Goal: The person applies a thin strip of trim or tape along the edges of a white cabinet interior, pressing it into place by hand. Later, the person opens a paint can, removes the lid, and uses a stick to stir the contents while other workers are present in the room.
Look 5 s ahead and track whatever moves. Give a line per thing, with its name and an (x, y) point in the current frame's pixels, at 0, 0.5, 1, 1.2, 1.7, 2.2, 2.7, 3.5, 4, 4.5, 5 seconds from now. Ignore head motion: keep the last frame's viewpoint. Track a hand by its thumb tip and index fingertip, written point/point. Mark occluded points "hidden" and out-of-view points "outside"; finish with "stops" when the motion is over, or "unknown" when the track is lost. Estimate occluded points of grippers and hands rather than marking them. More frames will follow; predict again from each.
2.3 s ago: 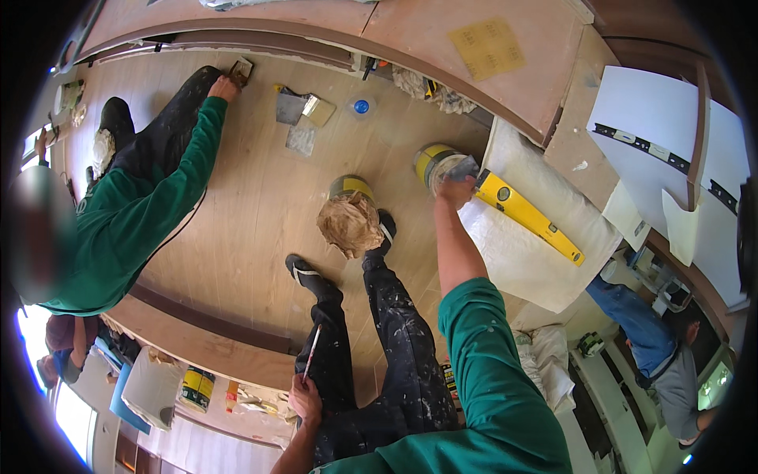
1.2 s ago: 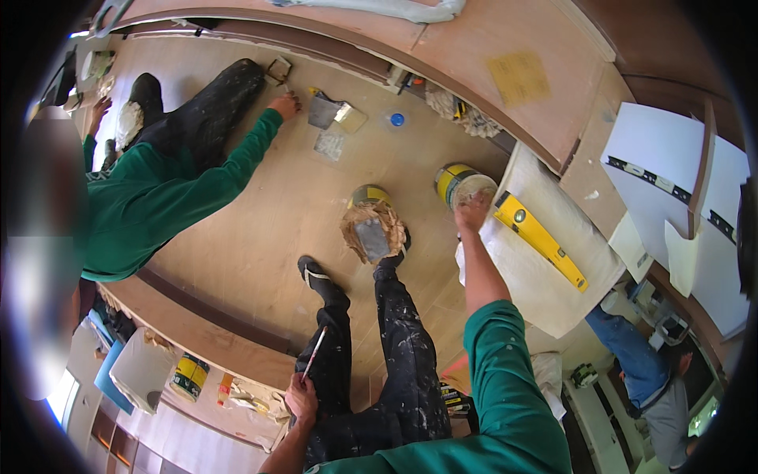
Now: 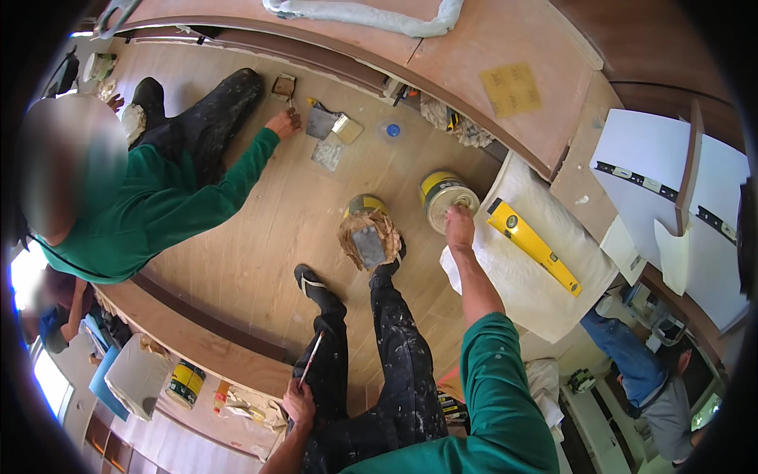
thin artist brush: (311, 358) (322, 349) (262, 378) (283, 401) (275, 408) (277, 417) (267, 419) (271, 416) (267, 413) (270, 425) (292, 435)
yellow and green metal can with spout: (448, 200) (424, 219) (400, 319) (374, 329) (242, 366) (234, 412) (253, 408) (256, 409) (256, 406) (252, 415) (250, 414)
small metal screw cap: hidden hidden hidden hidden hidden hidden (249, 409) (247, 415) (249, 414) (273, 427) (296, 439)
left hand: (303, 382)/(302, 384) (319, 375)/(318, 378) (283, 396)/(288, 393) (302, 413)/(310, 411) (293, 420)/(302, 419) (285, 423)/(295, 421) (262, 418)/(277, 417) (270, 410)/(278, 416) (270, 410)/(277, 415) (265, 421)/(274, 424) (303, 434)/(303, 435)
right hand: (450, 215)/(451, 212) (441, 242)/(440, 240) (425, 334)/(425, 328) (399, 343)/(396, 337) (268, 383)/(256, 383) (241, 423)/(232, 422) (263, 415)/(257, 413) (251, 415)/(245, 417) (252, 411)/(246, 411) (258, 423)/(256, 424) (274, 431)/(272, 432)

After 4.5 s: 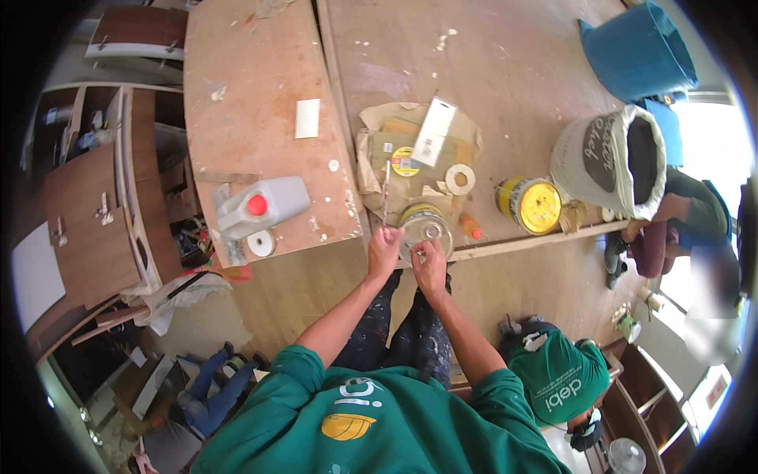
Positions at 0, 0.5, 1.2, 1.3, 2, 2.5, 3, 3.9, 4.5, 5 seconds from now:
thin artist brush: (386, 196) (341, 180) (404, 328) (455, 294) (434, 393) (418, 404) (404, 413) (367, 383) (334, 357) (413, 437)
small metal screw cap: (386, 224) (343, 219) (328, 215) stops
left hand: (402, 233)/(389, 240) (337, 220)/(336, 220) (420, 311)/(415, 301) (428, 329)/(431, 313) outside outside outside (488, 431)/(501, 418) (487, 395)/(499, 386) (393, 447)/(396, 442)
right hand: (415, 252)/(417, 249) (390, 261)/(390, 247) (422, 299)/(426, 287) (432, 305)/(431, 296) (420, 394)/(417, 388) (380, 382)/(380, 376) (393, 404)/(394, 399) (368, 374)/(369, 367) (338, 351)/(341, 343) (392, 426)/(391, 421)

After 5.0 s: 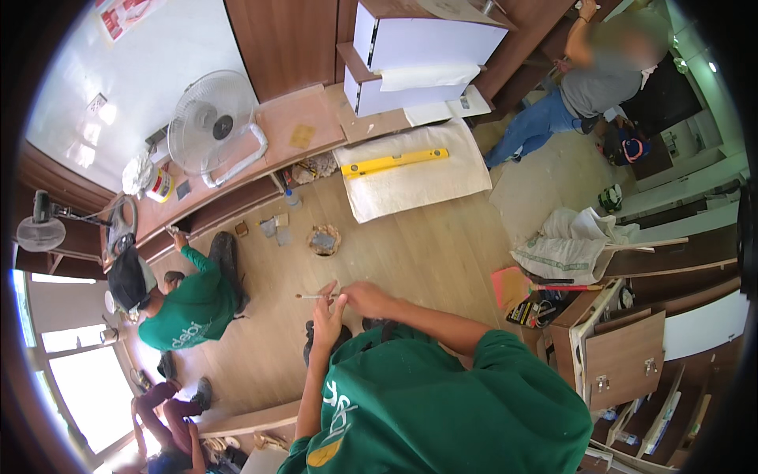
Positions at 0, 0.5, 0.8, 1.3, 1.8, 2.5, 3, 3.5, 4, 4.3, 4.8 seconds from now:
thin artist brush: (317, 296) (273, 301) (300, 334) (343, 337) (351, 356) (333, 323) (305, 349) (375, 435) (379, 433) (373, 427) (372, 428)
yellow and green metal can with spout: (365, 426) (365, 426) (365, 426) (365, 426) (365, 426) (365, 426) (365, 426) (365, 426) (369, 415) stops
gray metal scraper blade: (269, 228) (269, 228) (269, 228) (269, 228) (272, 229) (312, 275) (305, 326) (337, 409) (355, 418) (353, 404) (349, 416)
left hand: (341, 296)/(334, 286) (281, 306)/(284, 312) (309, 337)/(310, 347) (346, 339)/(351, 347) (351, 356)/(353, 364) (339, 323)/(344, 333) (311, 337)/(321, 345) (365, 429)/(373, 426) (374, 425)/(384, 424) (369, 423)/(376, 427) (375, 420)/(378, 422)
right hand: (346, 299)/(347, 297) (335, 289)/(336, 278) (331, 267)/(334, 263) (286, 230)/(290, 230) (281, 229)/(277, 221) (323, 272)/(320, 271) (314, 317)/(310, 320) (334, 407)/(334, 404) (354, 416)/(354, 413) (351, 404)/(352, 401) (348, 412)/(347, 412)

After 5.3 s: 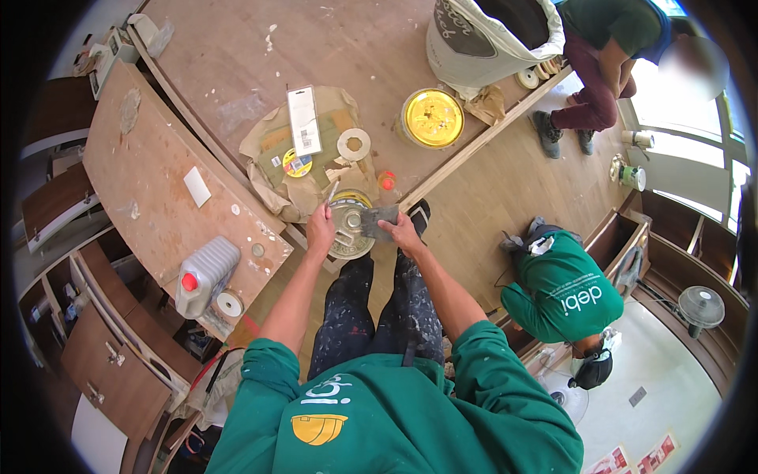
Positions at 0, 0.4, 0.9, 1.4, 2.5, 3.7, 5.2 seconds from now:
thin artist brush: (332, 196) (330, 195) (345, 214) (342, 231) (259, 255) (298, 298) (302, 287)
gray metal scraper blade: (378, 222) (376, 222) (408, 229) (432, 262) (407, 254) (280, 249) (280, 249)
yellow paint pail lid: (434, 117) (434, 117) (434, 117) (434, 117) (434, 117) (434, 117) (473, 188)
small round inner spout seal: (353, 219) (353, 219) (352, 221) hidden (250, 257) hidden hidden
left hand: (328, 211)/(328, 209) (327, 208)/(328, 204) (353, 225)/(343, 214) (359, 227)/(355, 221) (273, 261)/(267, 266) (311, 301)/(306, 300) (318, 294)/(312, 292)
right hand: (378, 222)/(377, 212) (374, 210)/(375, 209) (407, 219)/(407, 218) (435, 253)/(434, 250) (415, 254)/(415, 250) (343, 227)/(347, 211) (502, 180)/(467, 169)

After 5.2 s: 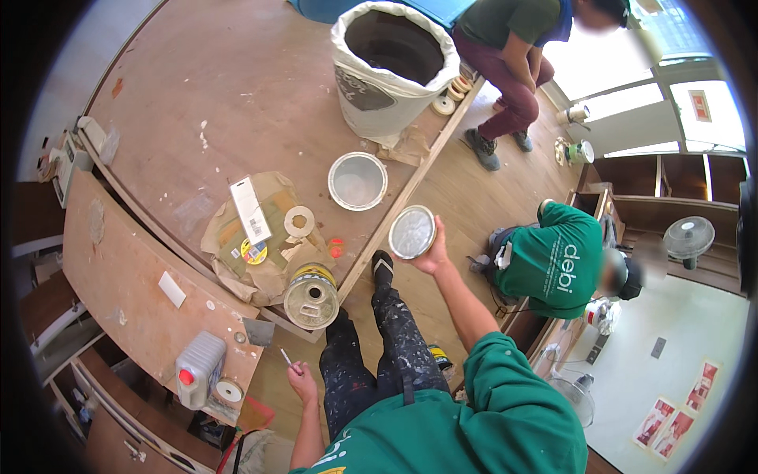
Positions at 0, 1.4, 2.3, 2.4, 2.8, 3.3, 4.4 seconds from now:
thin artist brush: (289, 360) (272, 362) (281, 331) (291, 326) (350, 294) (375, 288) (383, 299)
yellow and green metal can with spout: (311, 296) (318, 289) (343, 299) (351, 301) (399, 271) (406, 248) (396, 251)
yellow paint pail lid: (412, 232) (360, 229) stops
left hand: (305, 363)/(299, 363) (281, 359)/(286, 364) (292, 323)/(293, 333) (302, 317)/(306, 326) (359, 286)/(370, 290) (375, 268)/(385, 280) (368, 270)/(391, 283)
right hand: (439, 214)/(405, 214) (316, 320)/(310, 306) (336, 328)/(352, 314) (347, 338)/(363, 319) (408, 311)/(415, 280) (426, 261)/(418, 229) (386, 230)/(382, 208)

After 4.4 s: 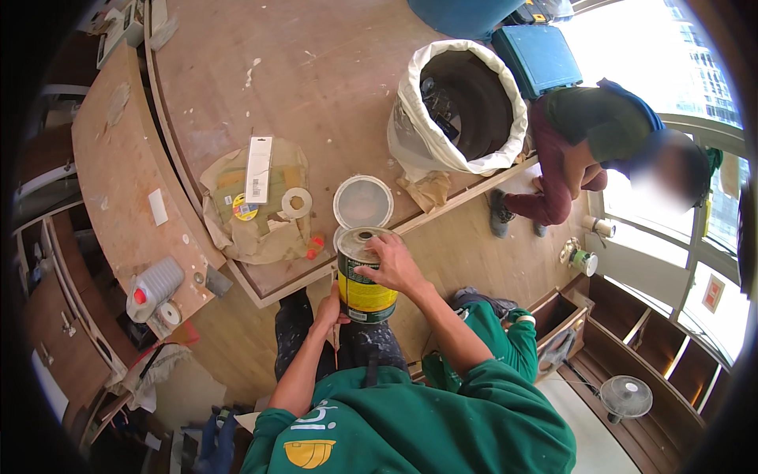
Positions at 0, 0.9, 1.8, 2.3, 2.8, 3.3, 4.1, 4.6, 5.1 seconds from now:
thin artist brush: (334, 310) (335, 312) (337, 309) (321, 285) (263, 299) (232, 312) (247, 305) (238, 311) (217, 333)
yellow and green metal can with spout: (367, 275) (369, 274) (370, 269) (365, 280) (306, 308) (276, 275) stops
left hand: (334, 281)/(349, 299) (338, 279)/(348, 300) (338, 278)/(351, 301) (328, 284)/(333, 295) (278, 307)/(272, 315) (244, 314)/(244, 321) (261, 307)/(259, 315) (251, 312)/(250, 321) (229, 330)/(230, 339)
right hand: (361, 269)/(370, 247) (362, 254)/(373, 235) (359, 250)/(371, 232) (368, 316)/(376, 289) (314, 332)/(316, 316) (276, 301)/(277, 283) (375, 254)/(374, 252) (360, 269)/(358, 269) (230, 292)/(227, 280)

